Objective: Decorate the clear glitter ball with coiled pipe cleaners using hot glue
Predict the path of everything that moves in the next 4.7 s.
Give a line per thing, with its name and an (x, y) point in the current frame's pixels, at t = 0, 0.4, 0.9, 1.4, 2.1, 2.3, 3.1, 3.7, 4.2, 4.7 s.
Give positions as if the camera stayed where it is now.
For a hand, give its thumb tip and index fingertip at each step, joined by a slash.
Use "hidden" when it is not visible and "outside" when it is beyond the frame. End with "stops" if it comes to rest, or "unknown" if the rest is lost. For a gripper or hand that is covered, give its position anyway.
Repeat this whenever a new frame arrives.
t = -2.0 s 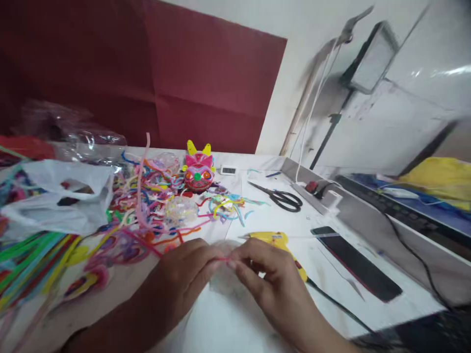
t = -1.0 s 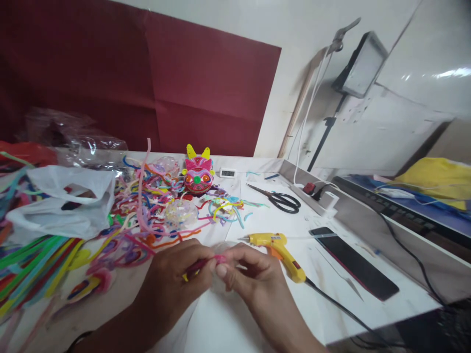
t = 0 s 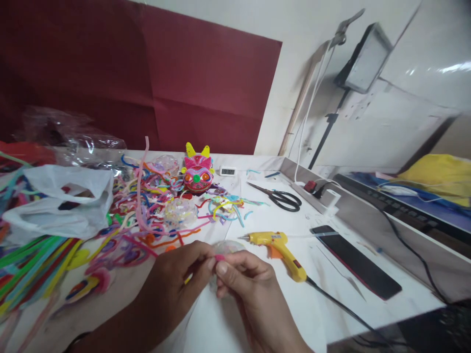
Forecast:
pink pipe cleaner with coiled end: (219, 258) (222, 259) (221, 257) (221, 254) (228, 249) (227, 249) (230, 255) (229, 254) (232, 249) (232, 251)
left hand: (212, 258)/(211, 275) (211, 258)/(220, 262) (214, 259)/(217, 273) (216, 254)/(220, 263) (218, 247)/(225, 252) (218, 248)/(225, 255) (221, 258)/(232, 252) (227, 270)/(233, 260) (222, 265)/(236, 261) (221, 264)/(234, 261)
right hand: (216, 261)/(217, 265) (223, 260)/(222, 272) (221, 257)/(221, 261) (218, 253)/(221, 261) (233, 250)/(236, 250) (234, 250)/(235, 251) (237, 252)/(237, 265) (236, 256)/(238, 264) (244, 258)/(238, 258) (248, 260)/(238, 255)

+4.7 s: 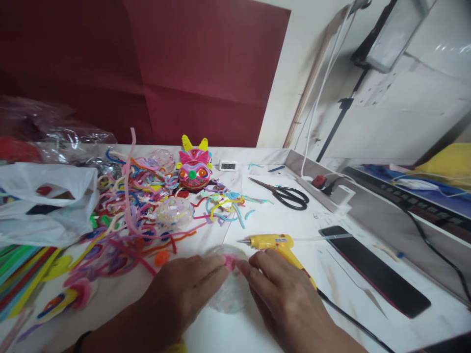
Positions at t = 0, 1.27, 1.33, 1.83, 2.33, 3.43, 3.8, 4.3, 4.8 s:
pink pipe cleaner with coiled end: (229, 263) (229, 261) (229, 261) (228, 262) (229, 263) (207, 268) (198, 271) (194, 285) (197, 279)
yellow pipe cleaner coil: (177, 348) (177, 348) (177, 348) (177, 348) (177, 348) (177, 348) (177, 348) (159, 325) (139, 294)
left hand: (216, 279)/(231, 274) (215, 277)/(233, 269) (215, 278)/(233, 267) (215, 278)/(233, 267) (216, 278)/(232, 274) (174, 289)/(190, 281) (159, 299)/(172, 275) (173, 342)/(171, 311) (158, 278)/(172, 268)
right hand: (247, 276)/(235, 267) (246, 279)/(235, 270) (248, 279)/(237, 268) (248, 277)/(234, 263) (249, 278)/(232, 261) (254, 282)/(235, 272) (252, 282)/(233, 268) (256, 283)/(233, 270) (248, 279)/(233, 271)

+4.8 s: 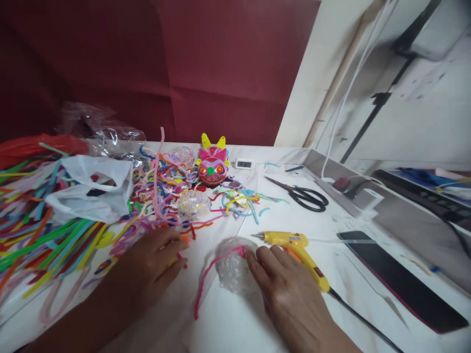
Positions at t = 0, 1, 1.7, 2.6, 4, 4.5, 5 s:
pink pipe cleaner with coiled end: (215, 261) (239, 249) (242, 251) (239, 249) (240, 250) (230, 254) (226, 260)
left hand: (183, 254)/(194, 248) (238, 247)/(245, 255) (237, 247)/(241, 259) (238, 247)/(244, 256) unknown
right hand: (260, 267)/(247, 258) (263, 269)/(249, 258) (258, 271)/(246, 253) (261, 273)/(248, 254) (263, 263)/(249, 256) (258, 264)/(248, 257) (261, 285)/(256, 263)

